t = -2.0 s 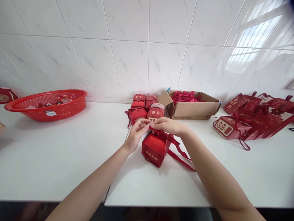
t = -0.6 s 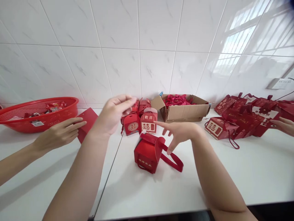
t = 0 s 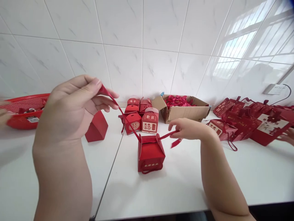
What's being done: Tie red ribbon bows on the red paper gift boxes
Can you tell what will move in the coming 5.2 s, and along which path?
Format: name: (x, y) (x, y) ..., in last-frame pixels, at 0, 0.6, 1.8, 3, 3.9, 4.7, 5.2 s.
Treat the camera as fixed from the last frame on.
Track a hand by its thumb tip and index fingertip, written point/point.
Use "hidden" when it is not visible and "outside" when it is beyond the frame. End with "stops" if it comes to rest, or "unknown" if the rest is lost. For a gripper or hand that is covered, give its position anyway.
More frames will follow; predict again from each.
red satin ribbon: (139, 138) (134, 128) (162, 118) (139, 116) (138, 114) (157, 96) (165, 109)
left hand: (102, 80)/(103, 90) (120, 89)/(116, 91) (143, 89)/(143, 84) (140, 80)/(137, 83) (136, 78)/(134, 80) (165, 91)/(153, 78) (166, 102)/(160, 102)
right hand: (173, 137)/(169, 131) (178, 116)/(172, 111) (169, 91)/(164, 96) (172, 88)/(168, 95) (170, 89)/(165, 95) (163, 95)/(154, 103) (163, 95)/(163, 110)

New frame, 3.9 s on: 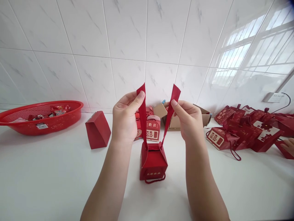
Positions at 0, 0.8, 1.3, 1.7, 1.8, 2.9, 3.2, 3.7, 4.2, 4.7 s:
red satin ribbon: (144, 124) (162, 108) (169, 120) (161, 116) (161, 115) (155, 125) (156, 127) (157, 121) (155, 129) (153, 148)
left hand: (143, 93)/(142, 94) (168, 105)/(158, 93) (169, 113)/(163, 113) unknown
right hand: (173, 101)/(168, 106) (167, 108)/(159, 115) (166, 107)/(166, 120) (164, 106)/(166, 121) (165, 105)/(167, 121) (160, 124)/(173, 131) (161, 123)/(170, 132) (162, 118)/(169, 130) (176, 123)/(177, 133) (198, 152)/(196, 161)

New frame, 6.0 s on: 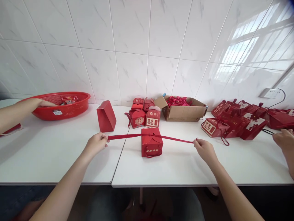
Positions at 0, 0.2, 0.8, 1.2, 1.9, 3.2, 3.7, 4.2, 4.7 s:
red paper gift box with cord handle: (152, 143) (152, 143) (151, 143) (155, 144) (158, 145) (156, 145) (161, 147) (160, 147) (160, 144)
red satin ribbon: (152, 135) (152, 135) (159, 137) (163, 129) (161, 133) (162, 136) (161, 131) (160, 128) (162, 128)
left hand: (109, 137)/(108, 137) (123, 131)/(118, 122) (153, 133)/(149, 134) (154, 135)/(148, 134) (157, 126)/(157, 130) (152, 132)/(146, 138) (162, 128)/(159, 126) (165, 114)/(160, 112) (162, 126)/(159, 123)
right hand: (195, 142)/(196, 148) (189, 138)/(188, 135) (167, 137)/(167, 140) (170, 132)/(164, 128) (166, 134)/(162, 134) (163, 137)/(161, 138) (164, 134)/(160, 136) (160, 133)/(161, 141) (162, 129)/(162, 132)

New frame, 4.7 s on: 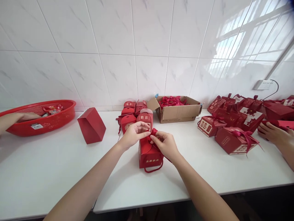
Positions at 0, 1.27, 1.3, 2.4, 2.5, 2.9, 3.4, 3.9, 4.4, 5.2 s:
red paper gift box with cord handle: (151, 153) (147, 154) (147, 154) (147, 154) (147, 154) (146, 154) (145, 154) (146, 154) (144, 154) (143, 156)
red satin ribbon: (153, 134) (147, 139) (147, 139) (149, 140) (149, 140) (149, 140) (148, 140) (145, 142) (147, 140) (147, 144)
left hand: (151, 133)/(149, 129) (148, 139)/(148, 139) (147, 139)/(148, 139) (147, 140)/(146, 140) (147, 139)/(145, 138) (146, 142)/(146, 142) (147, 142)/(146, 143) (143, 141)/(146, 142) (146, 141)/(146, 142) (142, 140)/(144, 140)
right hand: (151, 136)/(152, 140) (149, 142)/(150, 144) (149, 143)/(150, 144) (148, 138)/(149, 146) (149, 137)/(149, 146) (149, 137)/(149, 145) (147, 138)/(146, 145) (152, 139)/(152, 139) (156, 137)/(155, 135) (153, 146)/(145, 149)

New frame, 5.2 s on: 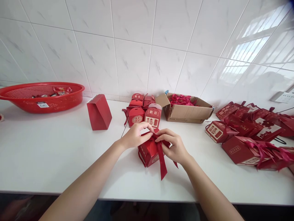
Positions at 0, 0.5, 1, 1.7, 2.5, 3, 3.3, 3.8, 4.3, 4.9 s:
left hand: (152, 134)/(154, 135) (153, 134)/(154, 136) (151, 135)/(150, 136) (152, 138)/(150, 140) (149, 138)/(147, 140) (153, 136)/(151, 141) (154, 134)/(149, 139) (156, 136)/(147, 140) (156, 138)/(147, 138) (157, 138)/(145, 138)
right hand: (163, 143)/(155, 144) (164, 144)/(155, 145) (164, 143)/(155, 145) (163, 143)/(154, 145) (161, 143)/(153, 145) (163, 143)/(154, 146) (163, 143)/(154, 144) (163, 139)/(157, 135) (162, 134)/(159, 134) (164, 131)/(162, 132)

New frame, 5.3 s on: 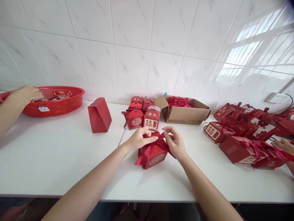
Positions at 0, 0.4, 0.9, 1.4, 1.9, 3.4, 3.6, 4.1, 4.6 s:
red satin ribbon: (156, 142) (156, 142) (155, 142) (155, 142) (156, 143) (154, 144) (154, 143) (153, 146) (153, 147)
left hand: (158, 138)/(145, 141) (158, 141)/(142, 138) (156, 134)/(146, 139) (158, 138)/(145, 139) (159, 139)/(144, 142) (157, 135)/(152, 141) (153, 131)/(156, 136) (153, 133)/(155, 138) (154, 133)/(157, 135)
right hand: (164, 132)/(162, 131) (166, 133)/(164, 132) (162, 132)/(166, 142) (160, 137)/(165, 145) (160, 139)/(169, 146) (164, 136)/(167, 139) (159, 136)/(160, 133) (154, 141)/(157, 135) (154, 143)/(155, 133)

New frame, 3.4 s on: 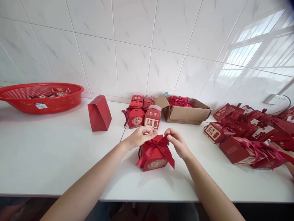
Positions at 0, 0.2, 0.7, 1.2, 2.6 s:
left hand: (159, 134)/(153, 140) (155, 130)/(157, 135) (154, 132)/(157, 138) (156, 133)/(158, 135) (146, 120)/(150, 127)
right hand: (166, 135)/(169, 139) (161, 136)/(162, 133) (155, 141)/(158, 134) (155, 142)/(156, 132) (175, 149)/(169, 143)

